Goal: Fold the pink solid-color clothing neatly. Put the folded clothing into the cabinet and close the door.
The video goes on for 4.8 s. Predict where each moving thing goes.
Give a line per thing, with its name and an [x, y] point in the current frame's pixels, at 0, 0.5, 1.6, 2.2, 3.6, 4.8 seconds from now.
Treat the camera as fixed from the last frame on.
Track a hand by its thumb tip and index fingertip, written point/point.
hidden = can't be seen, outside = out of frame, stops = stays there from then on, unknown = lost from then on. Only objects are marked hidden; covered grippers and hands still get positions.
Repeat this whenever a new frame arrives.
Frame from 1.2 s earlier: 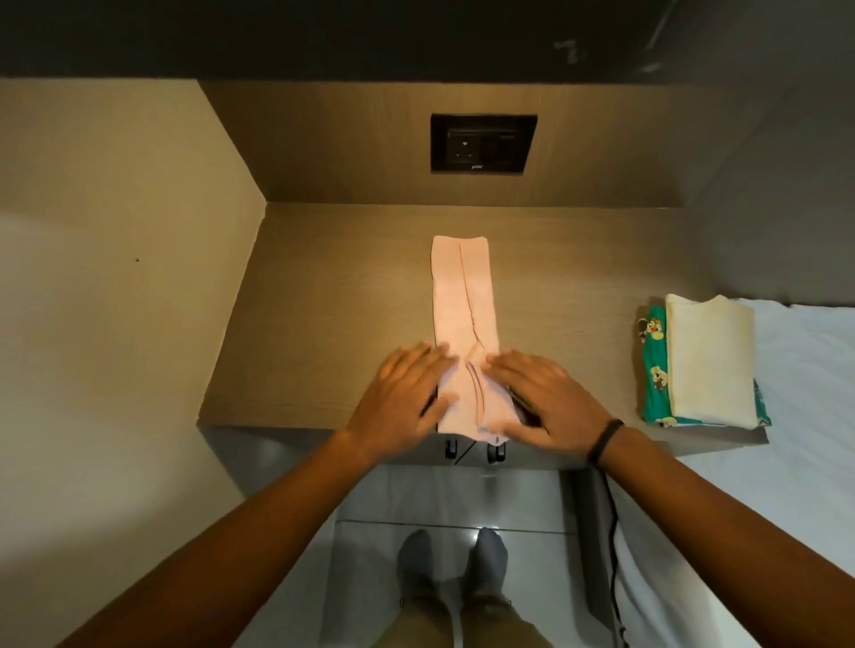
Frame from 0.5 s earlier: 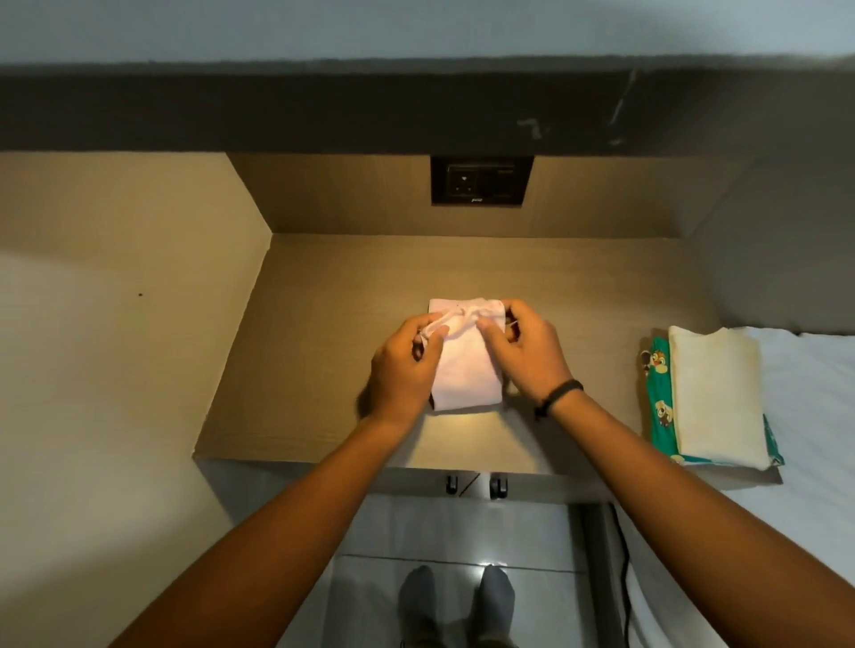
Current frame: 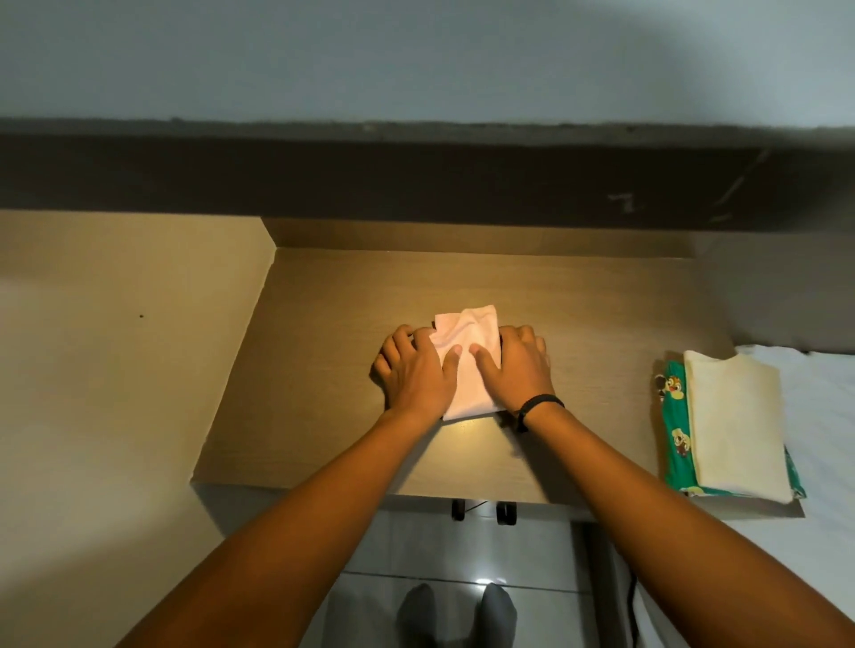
pink garment: [468, 363] [577, 398] [726, 418] [845, 570] hidden hidden
stack of cream and green folded clothes: [729, 428] [729, 428] [729, 428] [847, 638] outside outside
left hand: [454, 347]/[428, 337] [548, 363]/[543, 364] [720, 405]/[653, 365] [851, 529]/[802, 515] unknown
right hand: [477, 348]/[494, 343] [599, 382]/[619, 364] [763, 405]/[799, 391] outside unknown

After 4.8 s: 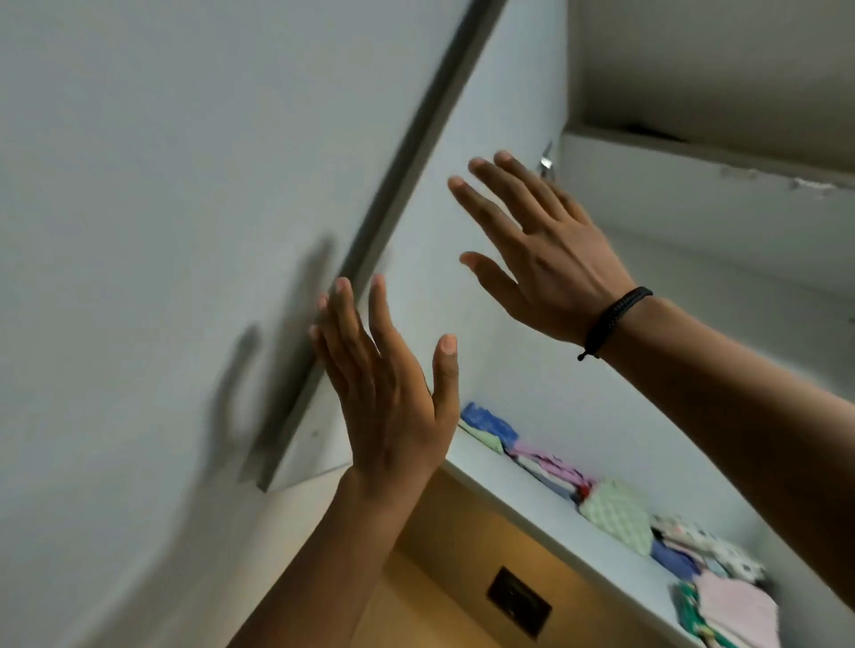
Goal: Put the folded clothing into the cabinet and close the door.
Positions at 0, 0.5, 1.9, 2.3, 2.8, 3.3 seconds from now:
left cabinet door: [427, 227] [473, 270] [539, 323] stops
right cabinet door: outside outside outside outside outside [778, 471]
left hand: [446, 336]/[373, 286] [521, 370]/[433, 330] outside outside outside [655, 378]/[712, 368]
right hand: [470, 252]/[467, 177] [474, 270]/[465, 221] outside outside [854, 530]/outside [583, 399]/[658, 424]

